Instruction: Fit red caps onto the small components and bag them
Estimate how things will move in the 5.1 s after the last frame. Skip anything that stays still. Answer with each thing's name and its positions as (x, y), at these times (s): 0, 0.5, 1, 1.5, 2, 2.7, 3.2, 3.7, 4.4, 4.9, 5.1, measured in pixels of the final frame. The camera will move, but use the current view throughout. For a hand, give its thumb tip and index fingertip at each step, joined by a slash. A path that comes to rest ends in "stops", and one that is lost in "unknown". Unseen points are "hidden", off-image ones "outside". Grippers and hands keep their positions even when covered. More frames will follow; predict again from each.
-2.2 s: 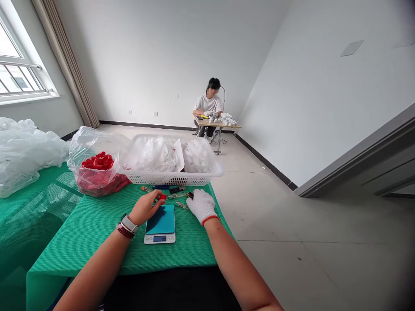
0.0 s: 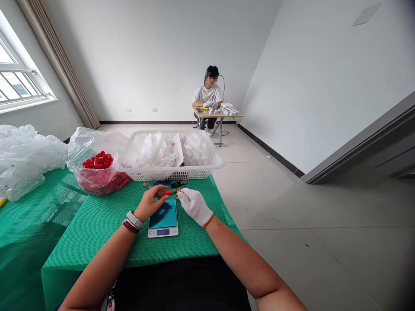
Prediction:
left hand: (168, 195)/(168, 188) (170, 198)/(168, 194) (170, 199)/(171, 195) (169, 199)/(170, 195) (170, 200)/(170, 196) (170, 199)/(169, 195) (170, 199)/(167, 195) (171, 203)/(170, 198) (170, 200)/(168, 196) stops

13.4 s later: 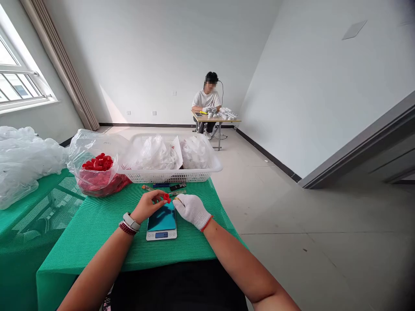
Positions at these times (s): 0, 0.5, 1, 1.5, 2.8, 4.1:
gold lighter: (178, 200) (179, 200) (178, 200) (191, 187) (192, 192) (192, 192)
left hand: (167, 200)/(167, 196) (167, 200)/(166, 195) (167, 198)/(165, 194) (167, 199)/(166, 195) (167, 200)/(166, 197) (170, 205)/(164, 205)
right hand: (174, 199)/(181, 206) (175, 198)/(181, 205) (175, 199)/(180, 205) (192, 190)/(191, 185) (173, 202)/(167, 198) (170, 203)/(171, 208)

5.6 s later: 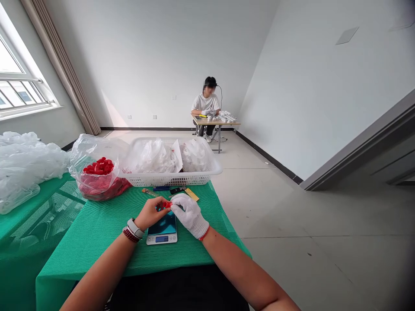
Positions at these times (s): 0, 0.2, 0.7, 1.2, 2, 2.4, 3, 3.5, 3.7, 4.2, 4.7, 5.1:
left hand: (172, 208)/(170, 207) (170, 204)/(169, 211) (171, 204)/(169, 208) (171, 204)/(171, 204) (170, 203)/(170, 203) (167, 200)/(170, 201) (168, 201)/(164, 211) (170, 204)/(167, 209) (169, 202)/(163, 212) (170, 204)/(168, 209) (171, 205)/(172, 199) (170, 203)/(168, 208)

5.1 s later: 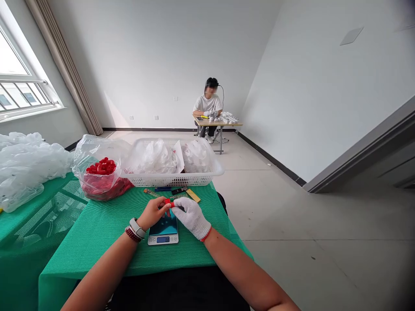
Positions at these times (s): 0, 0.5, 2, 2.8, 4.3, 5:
right hand: (173, 207)/(172, 210) (173, 206)/(168, 202) (172, 209)/(171, 208) (171, 209)/(170, 208) (174, 205)/(175, 207) (177, 203)/(174, 202)

